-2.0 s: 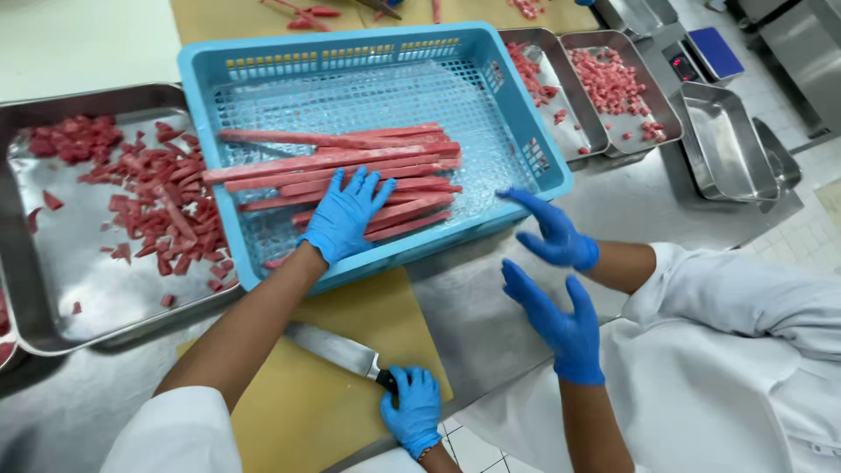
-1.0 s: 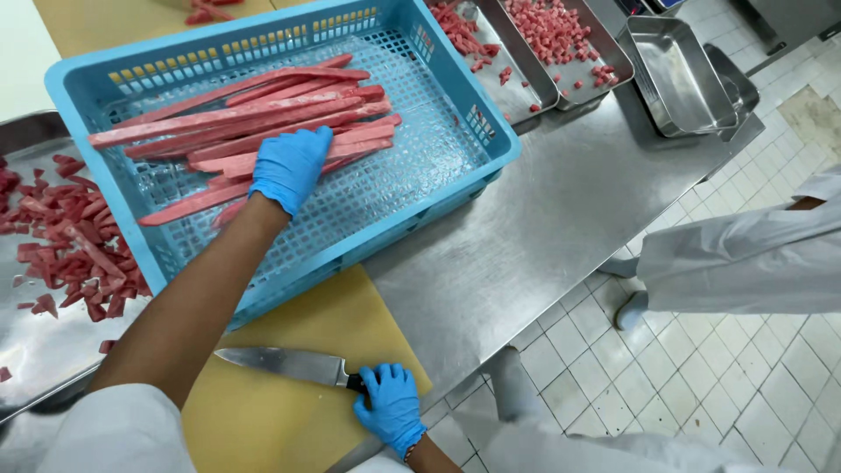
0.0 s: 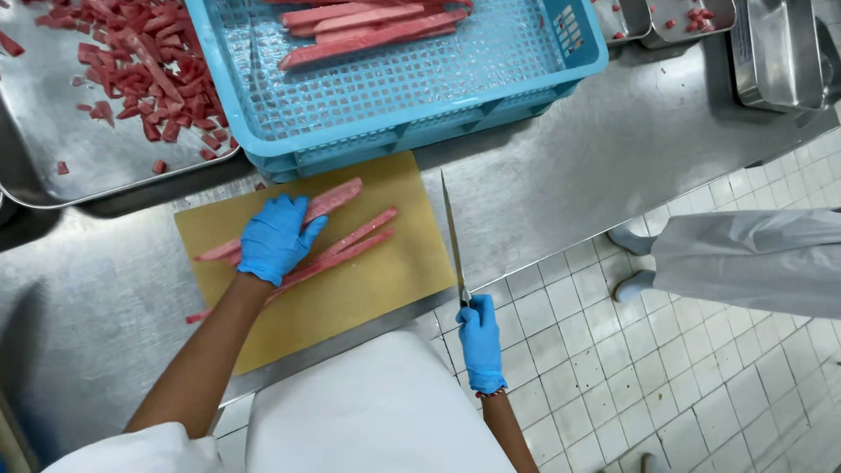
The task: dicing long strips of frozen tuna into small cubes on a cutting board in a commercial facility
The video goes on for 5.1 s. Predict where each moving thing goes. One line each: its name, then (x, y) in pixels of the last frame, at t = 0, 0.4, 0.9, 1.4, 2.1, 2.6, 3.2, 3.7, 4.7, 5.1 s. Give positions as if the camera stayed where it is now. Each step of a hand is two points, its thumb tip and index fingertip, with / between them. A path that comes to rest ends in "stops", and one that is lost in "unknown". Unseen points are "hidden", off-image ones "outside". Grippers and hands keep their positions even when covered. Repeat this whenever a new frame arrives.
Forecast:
chef's knife with black handle: (456, 256) (449, 259) (441, 250) (420, 249) (408, 250) (400, 247) (390, 270) (394, 254) (389, 259) (386, 251)
pair of frozen tuna strips: (300, 275) (301, 270) (315, 279) (315, 289) (355, 254) (355, 254) (355, 254) (355, 254) (318, 307) (302, 326)
pair of frozen tuna strips: (279, 222) (284, 215) (284, 215) (284, 215) (284, 215) (284, 215) (284, 215) (284, 212) (279, 196) (279, 196)
left hand: (327, 221)/(305, 220) (334, 264)/(336, 248) (359, 283)/(353, 250) (359, 285)/(359, 257) (442, 199)/(454, 170) (437, 205)/(451, 180) (425, 219)/(439, 191) (324, 224)/(337, 188) (357, 288)/(360, 259) (423, 205)/(436, 182)
right hand: (468, 319)/(467, 313) (442, 302)/(449, 303) (444, 301)/(446, 300) (423, 291)/(434, 281) (415, 291)/(423, 269) (411, 296)/(417, 275) (401, 314)/(406, 294) (410, 293)/(416, 279) (408, 315)/(415, 286) (401, 310)/(407, 278)

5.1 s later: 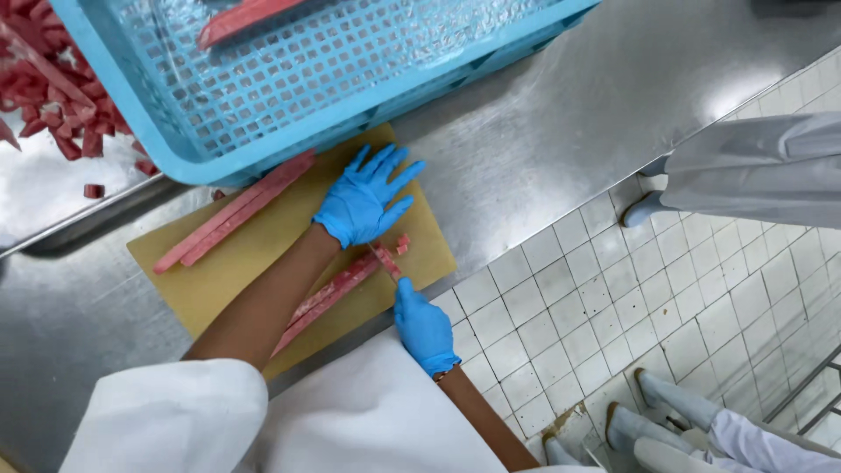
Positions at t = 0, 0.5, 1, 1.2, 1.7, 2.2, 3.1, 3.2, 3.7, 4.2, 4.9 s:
chef's knife with black handle: (374, 251) (366, 254) (360, 260) (354, 258) (351, 265) (339, 278) (330, 288) (326, 286) (317, 296) (311, 300) (336, 262)
pair of frozen tuna strips: (315, 306) (315, 306) (315, 306) (315, 306) (315, 306) (315, 306) (315, 306) (315, 306) (315, 306) (315, 306) (280, 320)
left hand: (408, 198)/(420, 167) (395, 199)/(401, 165) (386, 202)/(393, 169) (383, 198)/(394, 169) (376, 202)/(387, 174) (364, 214)/(375, 182) (353, 228)/(357, 194) (348, 228)/(356, 194) (340, 225)/(346, 190) (330, 235)/(338, 201) (295, 333)/(289, 301)
right hand: (400, 307)/(402, 271) (389, 300)/(393, 274) (378, 306)/(383, 285) (379, 293)/(383, 279) (373, 300)/(377, 275) (366, 308)/(367, 283) (357, 331)/(358, 302) (355, 332)/(356, 306) (346, 328)/(350, 299) (338, 339)/(341, 308) (358, 309)/(366, 283)

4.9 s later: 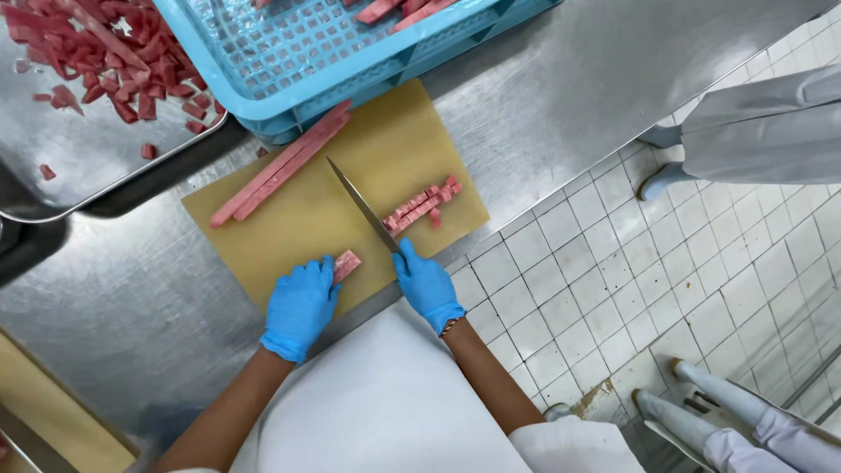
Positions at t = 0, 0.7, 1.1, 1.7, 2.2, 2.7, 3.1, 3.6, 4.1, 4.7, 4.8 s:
chef's knife with black handle: (372, 219) (363, 233) (364, 229) (355, 246) (346, 242) (338, 256) (351, 255) (339, 236) (335, 254) (334, 251) (343, 259)
left hand: (337, 289)/(330, 259) (376, 169)/(374, 135) (379, 171)/(383, 138) (366, 188)/(372, 158) (357, 187)/(361, 158) (347, 204)/(349, 172) (343, 212)/(337, 173) (350, 274)/(333, 261) (337, 191)/(332, 163) (349, 206)/(348, 173) (347, 213)/(340, 176)
right hand: (396, 263)/(401, 240) (399, 279)/(396, 248) (396, 271)/(394, 243) (388, 288)/(385, 258) (379, 286)/(378, 257) (378, 303)/(372, 273) (374, 282)/(378, 260) (384, 285)/(377, 252) (378, 294)/(374, 262) (374, 299)/(368, 272) (375, 293)/(369, 264)

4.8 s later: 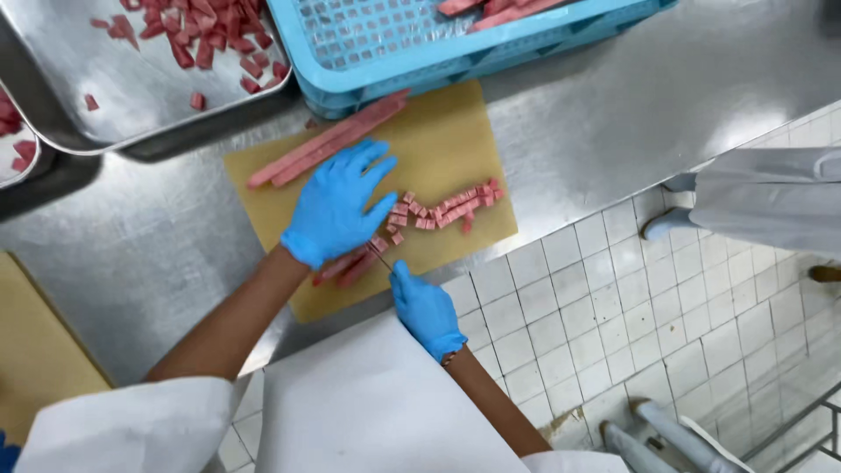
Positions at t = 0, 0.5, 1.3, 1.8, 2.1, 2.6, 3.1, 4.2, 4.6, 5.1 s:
chef's knife with black handle: (369, 246) (367, 235) (368, 241) (366, 241) (358, 247) (356, 234) (354, 250) (351, 258) (395, 230) (406, 231)
small tuna end piece: hidden hidden hidden hidden hidden hidden hidden hidden (333, 269) (325, 254)
left hand: (391, 202)/(390, 163) (365, 277)/(355, 248) (394, 189)/(394, 153) (389, 184)/(389, 149) (379, 199)/(377, 163) (377, 276)/(347, 245) (341, 226)/(321, 213) (356, 206)/(362, 184) (332, 274)/(335, 254) (335, 263)/(333, 257)
right hand: (395, 285)/(393, 255) (410, 283)/(405, 250) (400, 282)/(397, 251) (397, 274)/(394, 247) (389, 293)/(387, 263) (388, 276)/(389, 255) (387, 290)/(385, 260) (376, 291)/(376, 262) (404, 279)/(421, 259) (410, 273)/(429, 253)

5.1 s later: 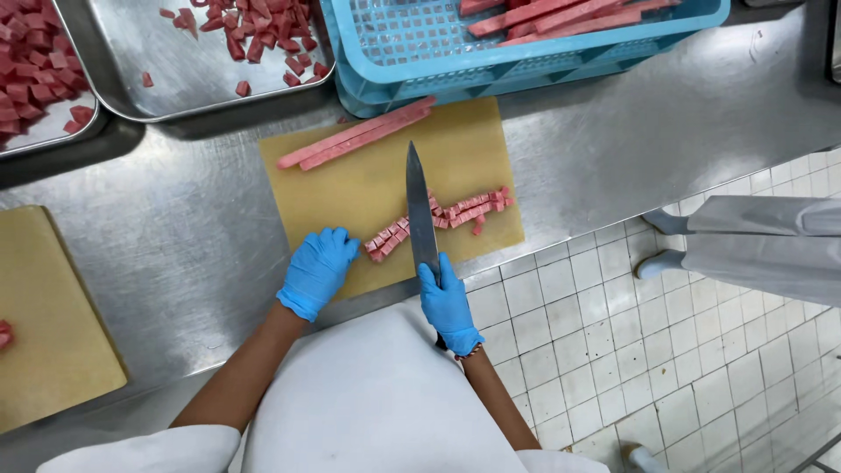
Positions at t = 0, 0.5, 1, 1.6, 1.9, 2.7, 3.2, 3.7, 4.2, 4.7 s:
chef's knife with black handle: (422, 227) (423, 227) (355, 252) (362, 238) (401, 231) (442, 168) (403, 154) stops
handful of diced tuna cubes: (442, 217) (442, 217) (442, 217) (442, 217) (442, 217) (442, 217) (443, 216) (435, 209) (426, 200) (427, 199)
left hand: (350, 255)/(349, 249) (320, 116)/(316, 121) (343, 249)/(337, 242) (340, 253)/(330, 237) (343, 243)/(342, 232) (307, 207)/(293, 187) (428, 277)/(374, 209) (440, 241)/(426, 176) (420, 243)/(398, 167) (439, 221)/(420, 190)
right hand: (422, 268)/(440, 253) (424, 267)/(443, 253) (383, 295)/(384, 266) (384, 284)/(390, 265) (417, 282)/(429, 262) (473, 183)/(476, 167) (489, 238)/(496, 176) (454, 213)/(455, 187) (424, 238)/(438, 171) (427, 225)/(421, 178)

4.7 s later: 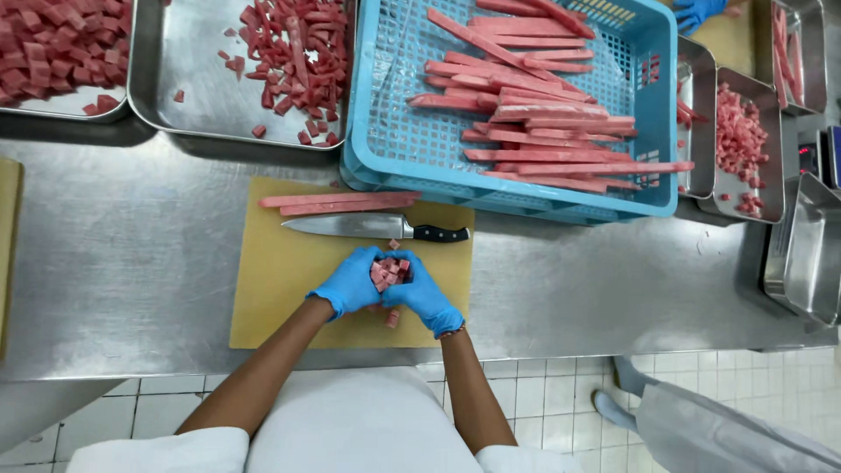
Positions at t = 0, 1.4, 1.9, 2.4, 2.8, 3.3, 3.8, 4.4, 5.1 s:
chef's knife with black handle: (376, 229) (376, 229) (376, 229) (376, 229) (376, 229) (376, 229) (376, 229) (376, 229) (462, 347)
pair of frozen tuna strips: (340, 202) (340, 202) (340, 202) (340, 202) (340, 202) (340, 202) (340, 202) (334, 200) (356, 274)
small handful of tuna cubes: hidden (387, 302) (387, 302) (387, 289) (394, 280) (337, 276) (248, 244) hidden hidden
left hand: (391, 296)/(384, 263) (231, 204)/(206, 153) (329, 318)/(356, 258) (386, 279)/(404, 239) (389, 274)/(394, 260) (353, 253)/(359, 266) (248, 210)/(260, 220) (210, 105)/(195, 85) (358, 287)/(366, 269)
right hand: (376, 297)/(386, 253) (386, 230)/(396, 224) (408, 292)/(417, 288) (359, 292)/(400, 265) (382, 278)/(394, 269) (424, 258)/(425, 244) (357, 280)/(363, 280) (309, 200)/(306, 194) (453, 378)/(455, 376)

